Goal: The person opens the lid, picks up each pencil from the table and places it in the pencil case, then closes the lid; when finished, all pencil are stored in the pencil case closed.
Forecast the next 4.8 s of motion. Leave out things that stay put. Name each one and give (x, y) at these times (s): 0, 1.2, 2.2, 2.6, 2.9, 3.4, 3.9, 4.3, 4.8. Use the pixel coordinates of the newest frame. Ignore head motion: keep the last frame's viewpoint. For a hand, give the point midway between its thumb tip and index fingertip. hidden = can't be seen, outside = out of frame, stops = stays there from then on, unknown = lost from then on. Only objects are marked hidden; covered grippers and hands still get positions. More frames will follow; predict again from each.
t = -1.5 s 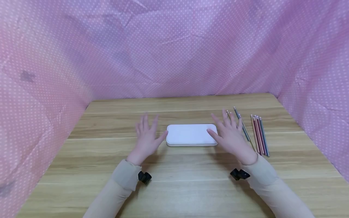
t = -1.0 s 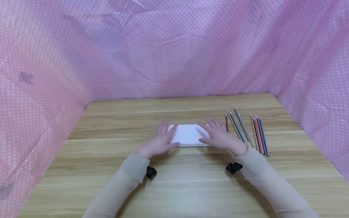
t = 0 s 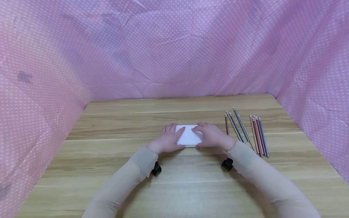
white hinged pencil case: (191, 136) (192, 135) (191, 134) (189, 133) (188, 132) (188, 132) (187, 129) (187, 125) (186, 122)
left hand: (184, 137) (184, 136) (183, 133) (170, 129) (164, 127) (163, 127) (163, 128) (163, 128) (166, 131)
right hand: (193, 139) (194, 139) (195, 135) (194, 131) (194, 127) (193, 122) (197, 112) (201, 104) (201, 103)

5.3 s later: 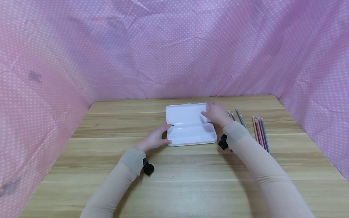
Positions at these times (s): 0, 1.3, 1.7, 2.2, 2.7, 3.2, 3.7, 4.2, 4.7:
right hand: (205, 107) (235, 109) (254, 109) (269, 121) (269, 129) (267, 132) unknown

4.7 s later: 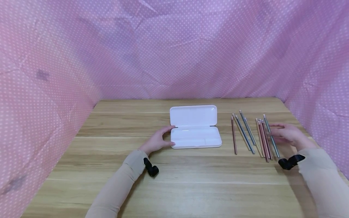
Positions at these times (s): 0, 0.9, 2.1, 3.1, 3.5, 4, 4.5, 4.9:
blue pencil: (272, 136) (249, 126) (208, 120) (196, 135) stops
right hand: (267, 130) (246, 119) (202, 117) (189, 134) (189, 134) (190, 127) (197, 120) (209, 123)

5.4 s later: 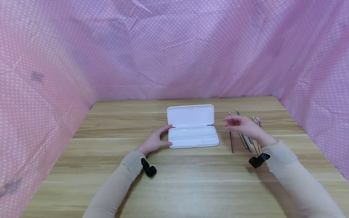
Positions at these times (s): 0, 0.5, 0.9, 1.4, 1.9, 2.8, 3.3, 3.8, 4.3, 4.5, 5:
red pencil: (264, 137) (264, 137) (264, 137) (264, 137) (264, 137) (264, 139) (267, 141) (270, 142) (270, 137) (267, 136) (254, 133)
right hand: (225, 125) (246, 123) (259, 125) (271, 128) (269, 131) (267, 133) unknown

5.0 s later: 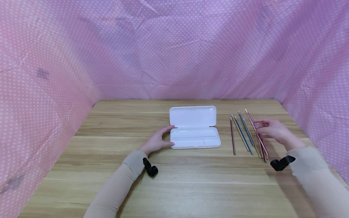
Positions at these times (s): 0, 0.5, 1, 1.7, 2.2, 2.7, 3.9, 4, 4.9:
red pencil: (257, 132) (246, 129) (232, 126) (209, 118) (198, 121) (196, 127) (195, 136) stops
right hand: (255, 127) (243, 124) (229, 121) (205, 116) (195, 122) (191, 127) (191, 135) (191, 135) (195, 125)

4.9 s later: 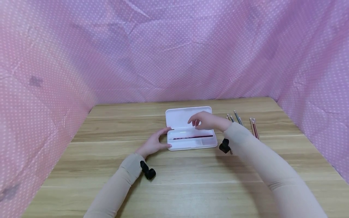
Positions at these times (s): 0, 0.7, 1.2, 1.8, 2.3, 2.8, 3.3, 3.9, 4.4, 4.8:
gold pencil: (257, 132) (257, 132) (257, 132) (257, 132) (257, 132) (257, 132) (257, 132) (256, 138) (261, 139) (263, 142)
right hand: (192, 126) (205, 128) (224, 131) (244, 132) (257, 130) (262, 131) (261, 134) (261, 134) (265, 136) (266, 136)

